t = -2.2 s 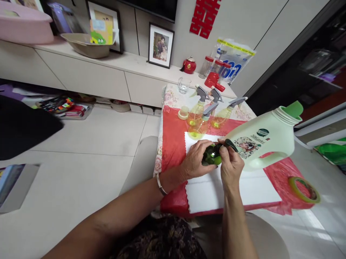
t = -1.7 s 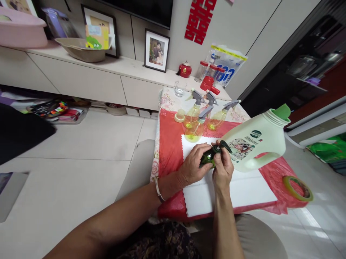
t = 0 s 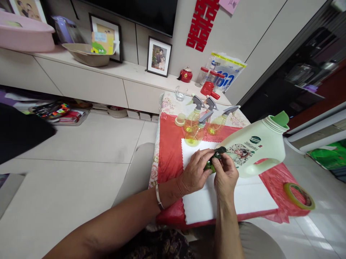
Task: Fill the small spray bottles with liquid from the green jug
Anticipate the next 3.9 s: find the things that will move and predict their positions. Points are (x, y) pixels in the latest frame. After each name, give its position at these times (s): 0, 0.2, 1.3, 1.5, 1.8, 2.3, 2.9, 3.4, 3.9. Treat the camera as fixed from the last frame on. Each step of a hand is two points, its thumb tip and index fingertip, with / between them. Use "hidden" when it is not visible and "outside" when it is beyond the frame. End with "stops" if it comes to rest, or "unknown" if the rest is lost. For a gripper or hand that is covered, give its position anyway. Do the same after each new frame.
dark green spray bottle: (211, 162) (211, 162) (211, 162) (211, 162) (211, 162) (211, 162) (215, 161) (220, 160) (218, 155)
black spray head: (220, 152) (220, 151) (219, 150) (220, 150) (220, 149) (221, 149) (242, 148) (254, 144) (253, 144)
left hand: (212, 169)/(216, 152) (212, 169)/(216, 152) (213, 170)/(216, 151) (213, 169)/(216, 150) (211, 170)/(215, 150) (211, 170)/(216, 150) (207, 161)/(206, 147) (208, 158)/(217, 152) (210, 163)/(211, 145)
right hand: (214, 159)/(217, 152) (213, 158)/(217, 152) (214, 159)/(214, 154) (213, 159)/(215, 154) (212, 158)/(217, 155) (212, 159)/(216, 154) (229, 157)/(232, 154) (244, 154)/(240, 144) unknown

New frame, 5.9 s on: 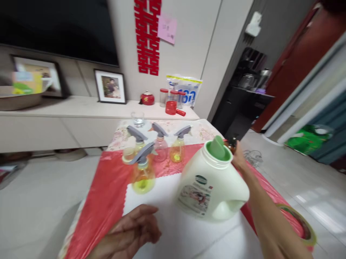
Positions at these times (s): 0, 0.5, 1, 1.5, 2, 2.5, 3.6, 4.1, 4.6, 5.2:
clear yellow spray bottle: (143, 178) (143, 178) (148, 174) (147, 204) (149, 256) outside (141, 251) (136, 258) (142, 244) (157, 240)
grey spray head: (142, 154) (142, 154) (147, 153) (146, 178) (148, 220) outside (110, 211) (102, 202) (106, 200) (100, 187)
left hand: (136, 228)/(155, 209) (133, 201)/(129, 187) (152, 187)/(145, 160) (155, 218)/(145, 184) outside/(153, 220) outside (131, 220)/(141, 203) (114, 220)/(130, 196) (119, 214)/(131, 195) (111, 197)/(121, 186)

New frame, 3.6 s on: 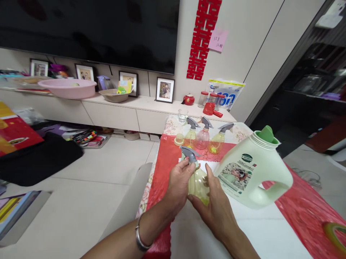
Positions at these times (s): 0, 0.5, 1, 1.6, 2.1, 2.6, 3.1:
clear yellow spray bottle: (199, 186) (199, 185) (200, 182) (204, 189) (233, 209) (214, 180) (203, 178)
grey spray head: (189, 155) (190, 147) (188, 149) (181, 143) (185, 152) (190, 159) (188, 159)
left hand: (199, 163)/(199, 161) (196, 157)/(196, 152) (195, 156)/(195, 153) (188, 149)/(188, 148) (191, 154)/(187, 157) (191, 163)/(192, 161) (210, 189)/(197, 164)
right hand: (192, 192)/(206, 165) (213, 183)/(198, 167) (199, 189)/(205, 166) (200, 203)/(206, 173) (244, 230)/(225, 181) (219, 189)/(217, 166) (203, 193)/(211, 168)

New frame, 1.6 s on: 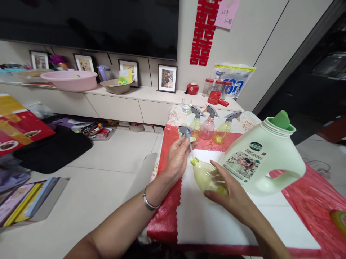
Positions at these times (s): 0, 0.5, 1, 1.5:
clear yellow spray bottle: (209, 178) (239, 197) (219, 169) (207, 167)
grey spray head: (185, 132) (189, 142) (194, 148) (193, 148)
left hand: (192, 138)/(192, 138) (195, 144)/(191, 147) (196, 152)/(197, 150) (215, 178)/(202, 154)
right hand: (205, 190)/(210, 162) (249, 216)/(231, 170) (225, 178)/(222, 155) (208, 181)/(215, 157)

